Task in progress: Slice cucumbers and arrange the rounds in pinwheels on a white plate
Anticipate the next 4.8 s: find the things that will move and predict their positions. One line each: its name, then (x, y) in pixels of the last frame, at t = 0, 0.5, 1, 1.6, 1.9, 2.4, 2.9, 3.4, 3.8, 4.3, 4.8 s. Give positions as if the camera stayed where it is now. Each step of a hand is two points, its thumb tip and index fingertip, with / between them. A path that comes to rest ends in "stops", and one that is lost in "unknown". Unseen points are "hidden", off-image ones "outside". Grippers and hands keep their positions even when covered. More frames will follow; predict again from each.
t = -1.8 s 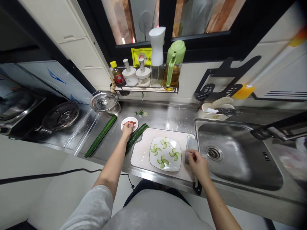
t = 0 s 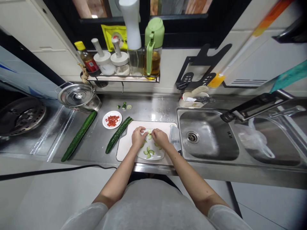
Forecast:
left hand: (147, 132)/(145, 130) (149, 133)/(147, 130) (149, 133)/(147, 130) (149, 133)/(147, 130) (145, 132)/(144, 129) (148, 133)/(146, 130) (148, 133)/(147, 130) (140, 129)/(138, 127) (121, 129)/(119, 128) (110, 124)/(109, 123) (115, 120)/(115, 120)
right hand: (153, 133)/(153, 134) (152, 133)/(152, 134) (153, 133)/(153, 133) (153, 133)/(153, 133) (157, 131)/(157, 132) (152, 133)/(153, 133) (152, 133)/(153, 134) (161, 128)/(160, 130) (175, 133)/(175, 134) (175, 134)/(175, 135) (174, 135)/(174, 136)

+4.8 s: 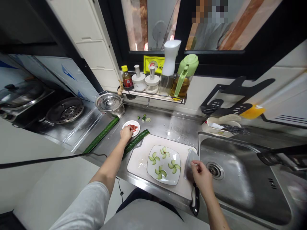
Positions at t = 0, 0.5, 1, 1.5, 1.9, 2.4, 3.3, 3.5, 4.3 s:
small red chili piece: hidden hidden hidden (155, 144) (169, 167) (175, 171) hidden hidden (173, 166)
left hand: (132, 130)/(132, 129) (134, 128)/(133, 128) (135, 129)/(135, 126) (156, 144)/(154, 143) (170, 168)/(167, 167) (168, 172)/(168, 169) (171, 164)/(172, 164) stops
right hand: (192, 162)/(191, 163) (192, 164)/(192, 165) (189, 163)/(188, 164) (173, 161)/(171, 159) (170, 170)/(168, 170) (177, 173)/(175, 173) (175, 167)/(174, 168) (175, 167)/(174, 167) (181, 166)/(180, 167)

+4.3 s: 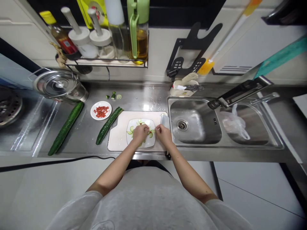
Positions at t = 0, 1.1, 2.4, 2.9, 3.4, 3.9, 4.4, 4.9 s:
small red chili piece: hidden hidden hidden (101, 115) (123, 127) (135, 133) (141, 138) (139, 140)
left hand: (147, 129)/(149, 129) (113, 126)/(113, 125) (101, 117)/(101, 116) (103, 116)/(102, 114) (124, 126)/(123, 126) (136, 134)/(135, 132) (132, 137)/(133, 135) (137, 139)/(138, 138)
right hand: (156, 129)/(156, 130) (169, 126)/(168, 126) (166, 127)/(166, 126) (163, 126)/(163, 126) (135, 131)/(134, 130) (138, 133)/(137, 135) (143, 138)/(143, 139) (141, 140)/(141, 141)

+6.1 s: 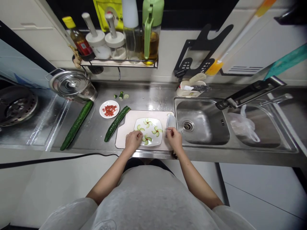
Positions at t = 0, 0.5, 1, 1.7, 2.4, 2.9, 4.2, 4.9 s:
small red chili piece: hidden hidden hidden hidden (114, 110) (124, 116) (132, 126) (141, 134)
left hand: (142, 135)/(142, 136) (132, 127)/(132, 126) (110, 114)/(110, 113) (113, 112)/(113, 110) (115, 110)/(113, 109) (125, 116)/(125, 115) (132, 128)/(132, 125) (140, 133)/(140, 130)
right hand: (168, 130)/(167, 129) (169, 129)/(167, 128) (170, 128)/(169, 128) (171, 129)/(170, 128) (170, 129)/(169, 129) (158, 128)/(157, 128) (133, 118)/(133, 119) (141, 135)/(142, 136)

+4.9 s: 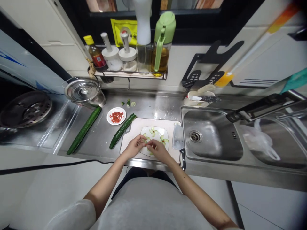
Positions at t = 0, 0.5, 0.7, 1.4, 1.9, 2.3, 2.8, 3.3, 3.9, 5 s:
left hand: (146, 143)/(146, 139) (147, 148)/(149, 143) (146, 147)/(147, 143) (141, 137)/(141, 136) (143, 137)/(143, 136) (143, 138)/(143, 136) (141, 136)/(141, 135) (143, 137)/(143, 136) (140, 136)/(141, 135) (142, 148)/(141, 144)
right hand: (147, 145)/(147, 145) (148, 149)/(149, 150) (148, 148)/(148, 150) (147, 138)/(146, 140) (146, 137)/(146, 140) (146, 138)/(146, 139) (148, 138)/(148, 139) (146, 138)/(147, 138) (152, 134)/(152, 136) (166, 151)/(167, 149)

